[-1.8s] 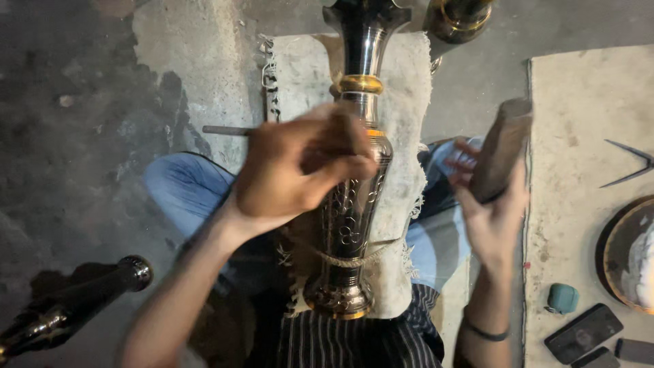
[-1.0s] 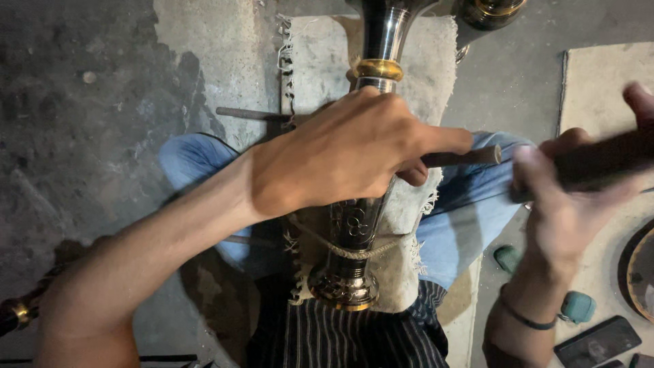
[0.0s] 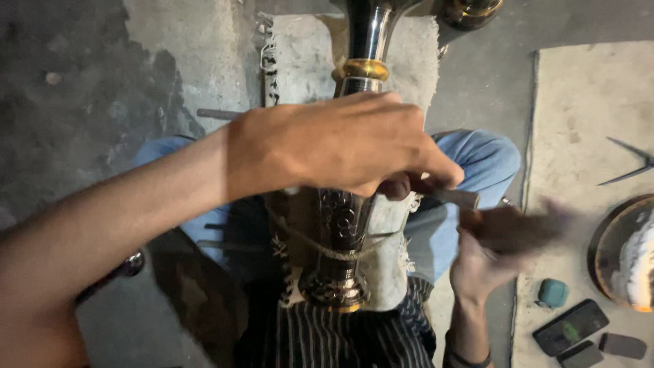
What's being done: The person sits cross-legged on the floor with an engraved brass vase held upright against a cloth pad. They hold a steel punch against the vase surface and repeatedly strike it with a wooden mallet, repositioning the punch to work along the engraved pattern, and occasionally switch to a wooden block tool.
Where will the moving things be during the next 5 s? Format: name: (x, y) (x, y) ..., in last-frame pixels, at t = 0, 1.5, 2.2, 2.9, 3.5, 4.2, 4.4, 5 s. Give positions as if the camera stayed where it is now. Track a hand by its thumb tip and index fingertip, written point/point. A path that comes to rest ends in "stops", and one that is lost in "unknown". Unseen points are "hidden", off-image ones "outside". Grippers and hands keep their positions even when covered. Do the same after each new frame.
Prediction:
steel punch: (429, 190) (427, 167) (373, 144) (367, 138) (361, 132) (418, 158) (415, 167) (410, 164)
wooden mallet stick: (516, 230) (539, 174) (413, 103) (402, 142) (478, 157) (578, 174) (575, 175) (505, 190)
left hand: (399, 175)/(451, 189) (403, 152)/(446, 150) (374, 154)/(377, 141) (351, 172)/(345, 167) (373, 162)/(379, 134) (396, 162)/(427, 142) (400, 163)/(436, 147) (392, 162)/(441, 158)
right hand: (468, 215)/(499, 211) (529, 157)/(575, 141) (508, 121)/(449, 42) (463, 126)/(380, 72) (442, 168)/(460, 163) (536, 159)/(581, 130) (514, 176)/(580, 139) (460, 207)/(496, 196)

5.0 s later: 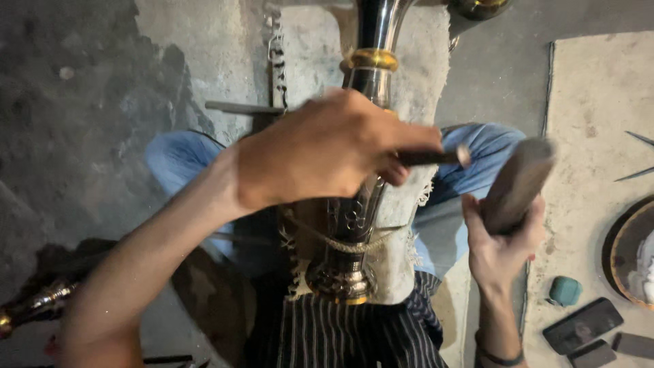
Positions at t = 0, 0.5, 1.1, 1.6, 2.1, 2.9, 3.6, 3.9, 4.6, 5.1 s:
steel punch: (419, 157) (405, 136) (413, 145) (407, 158) (394, 155) (389, 154) (384, 152) (384, 148) (418, 181) (417, 185)
wooden mallet stick: (516, 186) (549, 119) (559, 124) (502, 127) (604, 72) (345, 154) (494, 132) (594, 103) (573, 186) (577, 190)
left hand: (400, 156)/(451, 152) (396, 147)/(402, 144) (404, 152)/(434, 141) (402, 177)/(425, 151) (377, 166)/(399, 148) (350, 183)/(358, 180) (379, 166)/(400, 142) (370, 159)/(395, 133) (385, 167)/(445, 170) (383, 174)/(438, 169)
right hand: (469, 203)/(506, 192) (515, 142)/(544, 137) (504, 137)/(558, 72) (524, 154)/(555, 96) (481, 103)/(538, 3) (460, 124)/(393, 87) (469, 154)/(492, 146) (520, 122)/(543, 107) (505, 168)/(553, 149) (511, 179)/(554, 167)

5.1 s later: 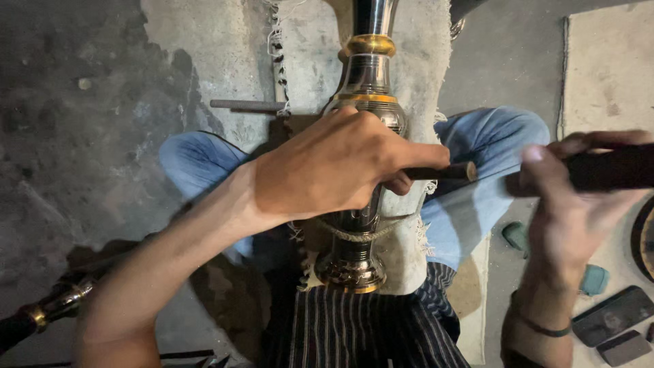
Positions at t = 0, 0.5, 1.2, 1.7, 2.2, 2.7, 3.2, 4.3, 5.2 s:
steel punch: (425, 173) (409, 157) (341, 152) (292, 149) (373, 143) (375, 148) (376, 152) (419, 187) (383, 163)
wooden mallet stick: (598, 171) (513, 122) (333, 142) (511, 90) (518, 121) (439, 114) (468, 107) (565, 187) (459, 124)
left hand: (390, 164)/(446, 155) (378, 156)/(412, 151) (352, 171)/(364, 168) (325, 170)/(316, 163) (373, 160)/(383, 136) (360, 159)/(377, 142) (362, 157)/(387, 133) (374, 167)/(451, 167) (356, 172)/(387, 162)
right hand: (525, 163)/(571, 148) (541, 150)/(519, 110) (441, 101)/(398, 73) (458, 93)/(496, 23) (473, 127)/(495, 121) (498, 99)/(502, 67) (500, 125)/(488, 61) (487, 173)/(517, 163) (509, 130)/(518, 90)

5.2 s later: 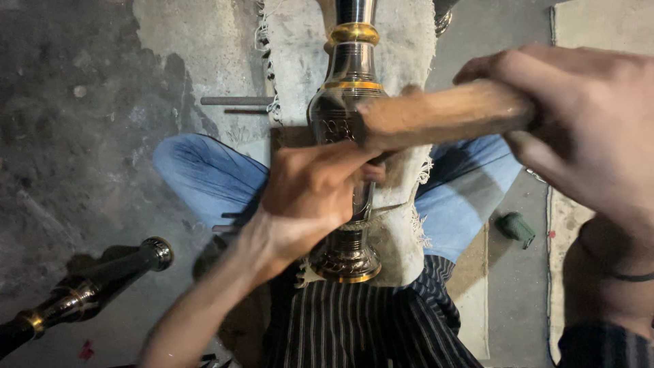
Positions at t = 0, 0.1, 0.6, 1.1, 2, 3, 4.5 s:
steel punch: (376, 156) (371, 151) (347, 156) (322, 160) (383, 141) (407, 163) (400, 157)
wooden mallet stick: (450, 114) (463, 79) (347, 143) (514, 106) (471, 105) (474, 146) (465, 130)
left hand: (350, 167)/(380, 155) (353, 169)/(378, 137) (335, 173)/(342, 161) (342, 168)/(345, 160) (346, 149)/(385, 139) (362, 154)/(421, 142) (362, 155)/(415, 135)
right hand: (499, 118)/(506, 77) (503, 121)/(475, 65) (383, 95)/(350, 68) (490, 122)/(515, 78) (502, 116)/(511, 79) (461, 145)/(478, 139) (477, 146)/(471, 127)

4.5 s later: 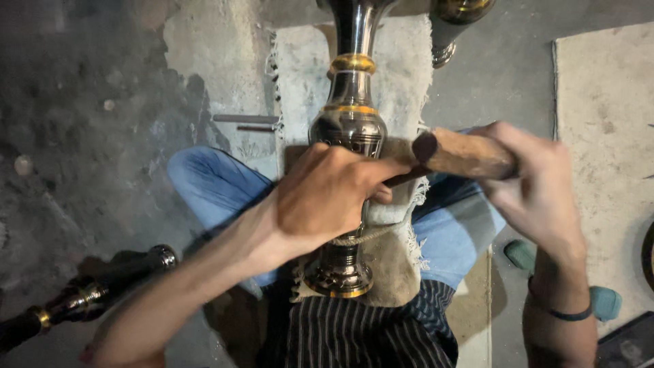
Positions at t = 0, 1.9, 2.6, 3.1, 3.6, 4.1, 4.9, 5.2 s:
steel punch: (401, 178) (350, 163) (369, 161) (378, 169) (402, 187) (414, 202) (395, 183) (363, 183)
wooden mallet stick: (466, 154) (449, 24) (495, 100) (470, 116) (480, 170) (482, 194) (478, 149) (480, 82)
left hand: (364, 174)/(416, 157) (362, 174)/(366, 161) (364, 174)/(373, 154) (361, 180)/(380, 160) (364, 179)/(419, 174) (375, 185)/(439, 180) (349, 187)/(397, 170) (352, 198)/(366, 173)
right hand: (479, 171)/(472, 152) (429, 28)/(440, 0) (514, 140)/(466, 84) (485, 143)/(502, 83) (496, 162)/(550, 127) (470, 191)/(489, 174) (473, 147)/(475, 114) (487, 150)/(434, 94)

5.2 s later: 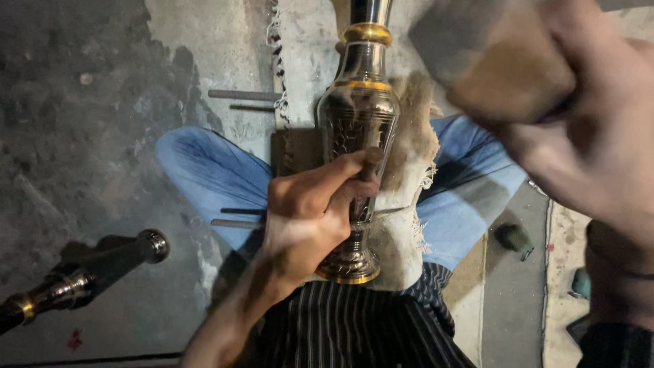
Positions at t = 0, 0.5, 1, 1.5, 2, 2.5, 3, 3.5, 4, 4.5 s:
steel punch: (367, 167) (363, 167) (359, 166) (398, 158) (412, 168) (421, 193) (417, 206) (413, 202) (398, 179) (396, 172)
wooden mallet stick: (496, 61) (379, 144) (495, 145) (543, 126) (556, 148) (486, 198) (503, 223) (479, 208) (559, 171) (572, 125)
left hand: (355, 182)/(370, 156) (347, 189)/(345, 178) (372, 192)/(372, 167) (370, 163)/(401, 150) (375, 170)/(417, 157) (376, 181)/(440, 174) (372, 192)/(439, 188) (364, 179)/(429, 179) (362, 178)/(401, 166) (356, 174)/(391, 170)
right hand: (496, 133)/(446, 74) (454, 109)/(387, 88) (456, 144)/(484, 127) (499, 146)/(546, 112) (486, 171)/(542, 107) (458, 203)/(518, 169) (450, 213)/(507, 194) (468, 202)/(527, 188) (522, 184)/(554, 177) (496, 155)/(532, 77)

